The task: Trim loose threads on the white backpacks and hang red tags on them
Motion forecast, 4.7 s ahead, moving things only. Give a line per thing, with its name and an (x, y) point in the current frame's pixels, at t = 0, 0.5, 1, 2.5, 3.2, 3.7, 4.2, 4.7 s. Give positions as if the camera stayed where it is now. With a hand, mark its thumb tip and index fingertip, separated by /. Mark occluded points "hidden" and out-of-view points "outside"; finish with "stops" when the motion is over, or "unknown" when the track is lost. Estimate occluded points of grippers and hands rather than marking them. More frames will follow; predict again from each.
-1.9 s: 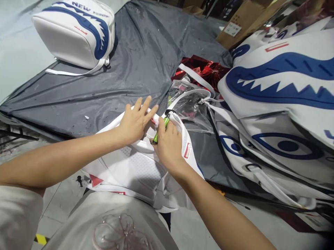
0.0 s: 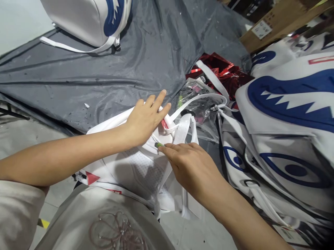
white backpack: (138, 167) (135, 165) (136, 167) (132, 165) (127, 163) stops
green thread trimmer: (159, 146) (156, 143) (161, 154) (129, 147) (129, 146) stops
left hand: (151, 127)/(168, 105) (152, 125)/(168, 105) (136, 134)/(169, 103) (116, 125)/(133, 96) stops
right hand: (172, 153)/(159, 152) (170, 153)/(156, 149) (161, 157)/(154, 146) (130, 146)/(123, 139) (129, 145)/(123, 137) (128, 144)/(122, 136) stops

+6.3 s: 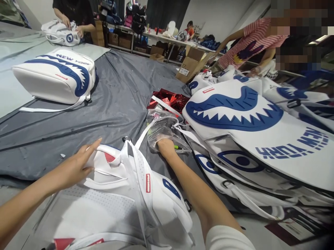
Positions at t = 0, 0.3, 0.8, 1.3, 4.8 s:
white backpack: (115, 201) (114, 206) (92, 242) (100, 219) hidden
green thread trimmer: (176, 147) (171, 157) (146, 205) (143, 181) hidden
dark red tag: hidden (168, 148) (106, 193) (104, 178) hidden
left hand: (93, 164)/(100, 140) (95, 164)/(100, 139) (105, 195)/(101, 195) (79, 189)/(74, 169) outside
right hand: (159, 142)/(158, 140) (173, 153)/(169, 151) (128, 195)/(121, 188) (110, 178)/(109, 183) (158, 180)/(160, 165)

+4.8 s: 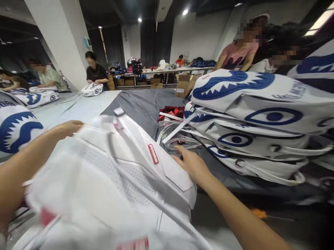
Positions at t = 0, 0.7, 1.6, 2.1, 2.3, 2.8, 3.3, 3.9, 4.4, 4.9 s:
white backpack: (110, 184) (134, 182) (132, 180) (130, 182) (130, 180) (129, 176) (128, 173) (126, 170) (123, 172) (117, 169)
green thread trimmer: hidden (161, 147) (156, 151) (153, 153) (154, 154) (154, 155) (145, 160) (153, 156) (148, 155) (161, 162)
left hand: (95, 120)/(90, 124) (130, 201)/(137, 188) unknown
right hand: (177, 155)/(176, 149) (160, 159)/(159, 156) (134, 173)/(132, 171) (147, 155)/(146, 146) (146, 158)/(146, 151) (145, 154)/(145, 145) (139, 158)/(139, 161) (145, 157)/(145, 156) (140, 157)/(142, 158) (150, 163)/(150, 157)

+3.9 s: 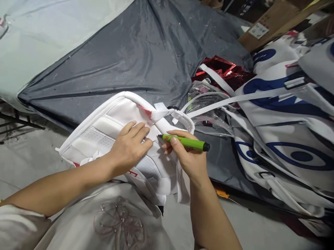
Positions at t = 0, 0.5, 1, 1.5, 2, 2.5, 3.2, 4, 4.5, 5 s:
white backpack: (130, 142) (126, 142) (117, 143) (127, 128) (135, 123) (135, 118) (135, 114) (133, 108) (133, 107) (136, 111)
green thread trimmer: (184, 142) (174, 135) (200, 163) (196, 179) (193, 125) (185, 143) (184, 131) (178, 121) (188, 128) (186, 134)
left hand: (147, 141)/(147, 143) (146, 141)/(147, 142) (149, 141)/(137, 123) (161, 150)/(163, 149) (161, 131)/(159, 131) (157, 132)/(160, 133) (158, 132)/(161, 134) (157, 135)/(163, 134) (157, 134)/(163, 134) (159, 133)/(161, 132)
right hand: (169, 137)/(166, 132) (158, 132)/(160, 135) (178, 154)/(181, 143) (183, 170)/(182, 165) (183, 116)/(179, 123) (172, 136)/(170, 137) (170, 129)/(170, 135) (165, 125)/(170, 132) (170, 129)/(173, 135) (171, 131)/(170, 134)

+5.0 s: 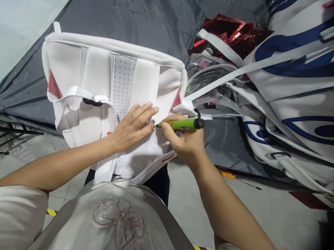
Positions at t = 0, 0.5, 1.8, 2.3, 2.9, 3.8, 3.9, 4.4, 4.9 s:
white backpack: (117, 104) (111, 139) (138, 164) (137, 164) (140, 159) (136, 157) stops
green thread trimmer: (181, 124) (156, 191) (141, 157) (143, 123) (154, 149) (144, 144) (140, 143) stops
left hand: (149, 126)/(151, 125) (137, 134)/(138, 125) (128, 136)/(139, 101) (130, 130)/(135, 99) (132, 130)/(139, 100) (128, 124)/(137, 99) stops
right hand: (162, 123)/(162, 125) (150, 173)/(155, 164) (136, 154)/(128, 150) (139, 126)/(137, 112) (141, 143)/(139, 128) (138, 145)/(132, 141) (137, 146)/(131, 141) (134, 144)/(131, 142) (133, 144)/(130, 138)

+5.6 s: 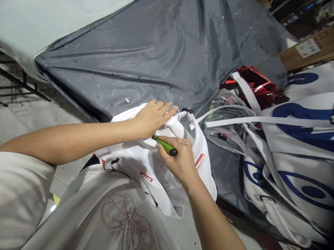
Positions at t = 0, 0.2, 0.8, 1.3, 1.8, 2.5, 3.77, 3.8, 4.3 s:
white backpack: (156, 160) (157, 161) (161, 167) (163, 165) (164, 162) (161, 162) (162, 161) (162, 162) (158, 163)
green thread trimmer: (165, 145) (164, 147) (154, 143) (152, 143) (148, 140) (145, 139) (144, 140) (144, 141) (142, 139)
left hand: (158, 126)/(175, 108) (145, 135)/(176, 112) (132, 127)/(160, 104) (131, 124)/(157, 97) (129, 129)/(153, 98) (126, 129)/(139, 90) (128, 123)/(141, 89) stops
right hand: (159, 145)/(156, 138) (158, 146)/(155, 138) (150, 143)/(147, 135) (147, 143)/(145, 134) (142, 138)/(139, 131) (141, 139)/(137, 132) (138, 138)/(136, 130) (138, 138)/(136, 130) (135, 137)/(134, 129)

